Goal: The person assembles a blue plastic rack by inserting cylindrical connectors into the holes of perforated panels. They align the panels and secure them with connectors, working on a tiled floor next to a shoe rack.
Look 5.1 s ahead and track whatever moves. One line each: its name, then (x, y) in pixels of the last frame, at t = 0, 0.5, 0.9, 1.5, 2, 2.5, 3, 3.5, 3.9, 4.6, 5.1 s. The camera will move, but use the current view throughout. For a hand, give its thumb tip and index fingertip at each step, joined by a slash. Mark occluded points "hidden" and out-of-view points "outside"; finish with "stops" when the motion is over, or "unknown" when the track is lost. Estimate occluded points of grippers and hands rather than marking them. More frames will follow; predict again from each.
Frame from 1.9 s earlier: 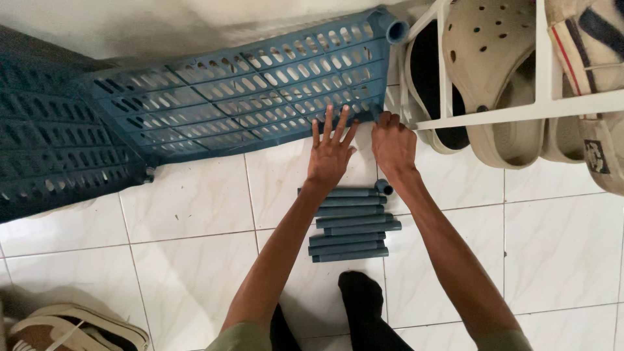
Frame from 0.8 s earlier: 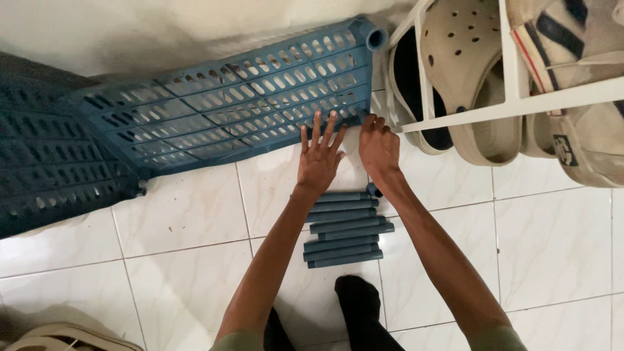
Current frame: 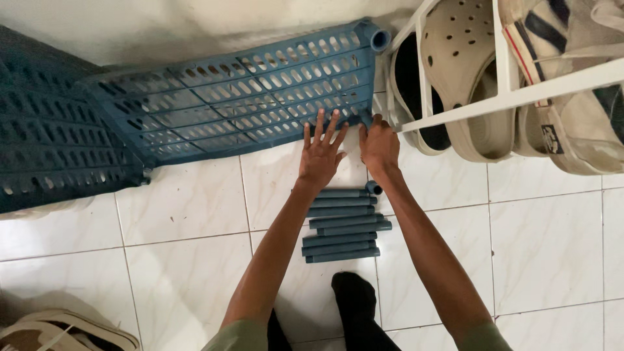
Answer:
blue perforated rack panel: (242, 99) (248, 100) (258, 98) (258, 98) (258, 98) (255, 94) (255, 106) (247, 112) (238, 111) (239, 114) (245, 113)
short blue connector: (366, 119) (384, 130) stops
short blue connector: (374, 187) (349, 181) (326, 175) (286, 164) (234, 162) (249, 165) (247, 163) (161, 180) (133, 189) (145, 188) (149, 185)
left hand: (345, 153)/(348, 124) (335, 167)/(337, 137) (330, 169)/(330, 142) (281, 179)/(274, 166) (192, 172)/(169, 161) (174, 164)/(128, 155) (172, 183)/(146, 165) (159, 186)/(143, 175) (153, 190)/(137, 177) (155, 191)/(143, 182) (161, 192)/(146, 182)
right hand: (360, 124)/(373, 122) (370, 165)/(391, 161) (382, 181)/(383, 163) (287, 168)/(289, 149) (226, 165)/(236, 149) (242, 168)/(251, 151) (242, 166)/(249, 142) (166, 182)/(160, 166) (144, 192)/(130, 178) (159, 182)/(152, 175) (167, 182)/(151, 163)

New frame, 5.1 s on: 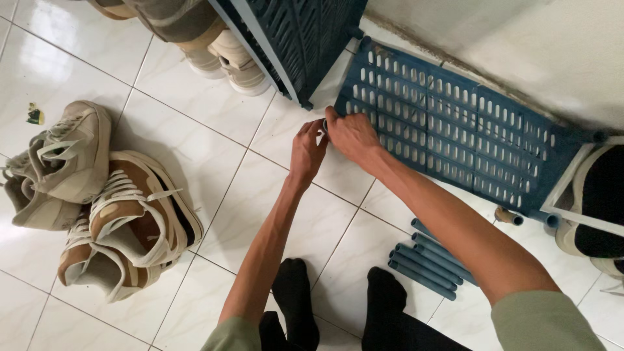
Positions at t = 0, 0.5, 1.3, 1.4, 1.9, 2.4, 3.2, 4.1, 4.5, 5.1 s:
blue perforated rack panel: (450, 127) (447, 125) (447, 136) (451, 138) (452, 143) (442, 140) (455, 131) (455, 131) (462, 125) (458, 131)
short blue connector: (326, 125) (325, 126) (334, 129) (335, 129) (340, 131) (340, 131) (340, 131) (340, 131) hidden hidden
short blue connector with tan tape: (508, 216) (508, 216) (508, 216) (508, 216) (508, 223) (508, 229) (477, 169) (429, 93) (412, 80) (389, 28)
left hand: (327, 136)/(325, 121) (327, 137)/(324, 123) (346, 140)/(346, 116) (365, 144)/(370, 125) (463, 201)/(475, 191) (462, 210)/(481, 203) (469, 183)/(477, 169) (398, 92)/(395, 85) (375, 87)/(375, 65) (377, 84)/(369, 49)
right hand: (333, 131)/(336, 109) (324, 133)/(334, 117) (348, 140)/(369, 121) (379, 146)/(393, 141) (505, 218)/(517, 214) (519, 242)/(526, 229) (482, 174)/(490, 169) (424, 100)/(436, 88) (408, 81)/(424, 71) (394, 24)/(396, 3)

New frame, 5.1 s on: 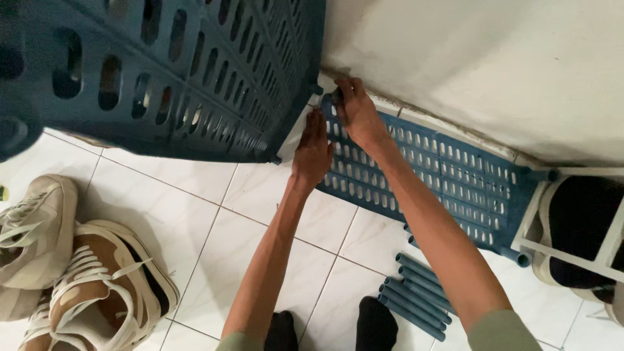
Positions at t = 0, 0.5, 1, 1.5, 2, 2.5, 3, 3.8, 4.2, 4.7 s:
short blue connector with tan tape: (336, 98) (323, 87) (319, 88) (318, 80) (316, 76) stops
right hand: (338, 98)/(337, 80) (332, 94)/(325, 72) (326, 97)/(319, 72) (324, 90)/(318, 78) (321, 93)/(313, 86) (321, 97)/(316, 91) (323, 91)/(306, 74) (322, 99)/(319, 86) (325, 101)/(321, 91) (322, 106)/(321, 90)

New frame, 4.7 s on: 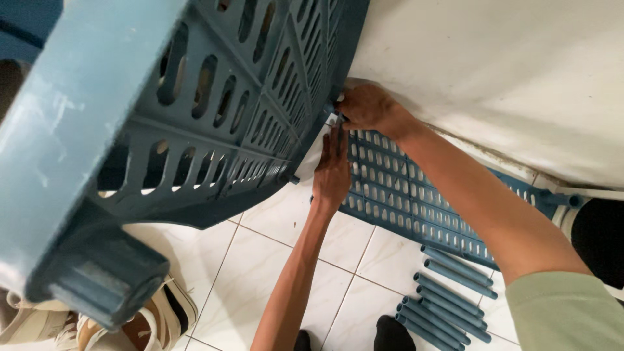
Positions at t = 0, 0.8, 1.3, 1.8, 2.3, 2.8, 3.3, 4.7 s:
right hand: (346, 129)/(345, 112) (343, 133)/(348, 117) (341, 128)/(348, 119) (336, 131)/(358, 120) (337, 116)/(353, 104) (339, 112)/(350, 105) (341, 121)/(345, 104) (336, 116)/(347, 100)

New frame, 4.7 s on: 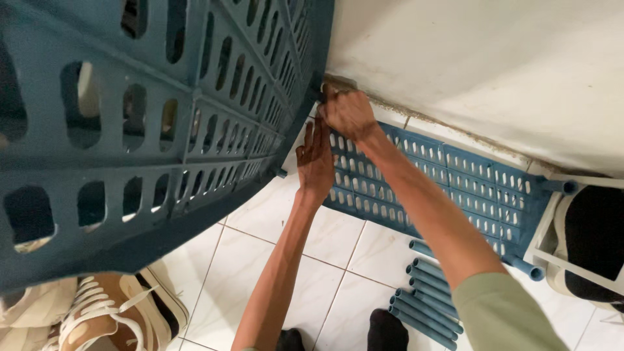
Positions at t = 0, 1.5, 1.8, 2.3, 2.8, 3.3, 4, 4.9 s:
short blue connector with tan tape: (324, 94) (327, 89) hidden hidden hidden hidden hidden (338, 116)
left hand: (333, 156)/(324, 121) (332, 154)/(327, 122) (334, 155)/(325, 121) (331, 151)/(326, 123) (331, 155)/(325, 122) (330, 157)/(326, 127) (329, 157)/(324, 126) (337, 130)/(318, 107)
right hand: (321, 103)/(331, 85) (321, 101)/(330, 84) (317, 105)/(316, 89) (317, 97)/(329, 85) (318, 105)/(323, 82) (313, 109)/(313, 92) (315, 105)/(325, 83) (370, 125)/(365, 117)

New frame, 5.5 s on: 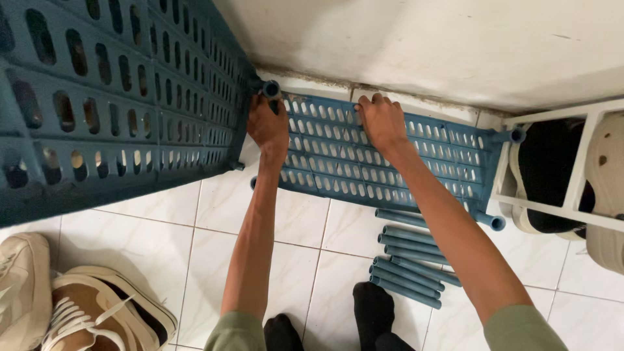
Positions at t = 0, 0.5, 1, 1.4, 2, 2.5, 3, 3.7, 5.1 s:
blue perforated rack panel: (380, 156) (396, 161) (401, 154) (410, 157) (416, 175) (415, 186) (402, 176) (392, 171) (392, 170)
short blue connector with tan tape: (272, 93) (275, 143) (278, 203) stops
long blue plastic tube: (407, 219) (407, 219) (407, 219) (407, 219) (407, 219) (407, 219) (407, 219) (407, 219) (392, 223)
left hand: (280, 103)/(270, 99) (307, 112)/(307, 91) (311, 127)/(320, 100) (343, 154)/(335, 131) (345, 194)/(341, 179) (346, 215)/(343, 201) (334, 216)/(334, 205) (328, 206)/(335, 199) (390, 234)/(391, 221)
right hand: (358, 106)/(363, 106) (370, 114)/(372, 111) (383, 138)/(371, 124) (382, 145)/(372, 135) (372, 199)/(382, 182) (387, 219)/(381, 203) (400, 219)/(381, 204) (412, 217)/(419, 197) (408, 242)/(409, 231)

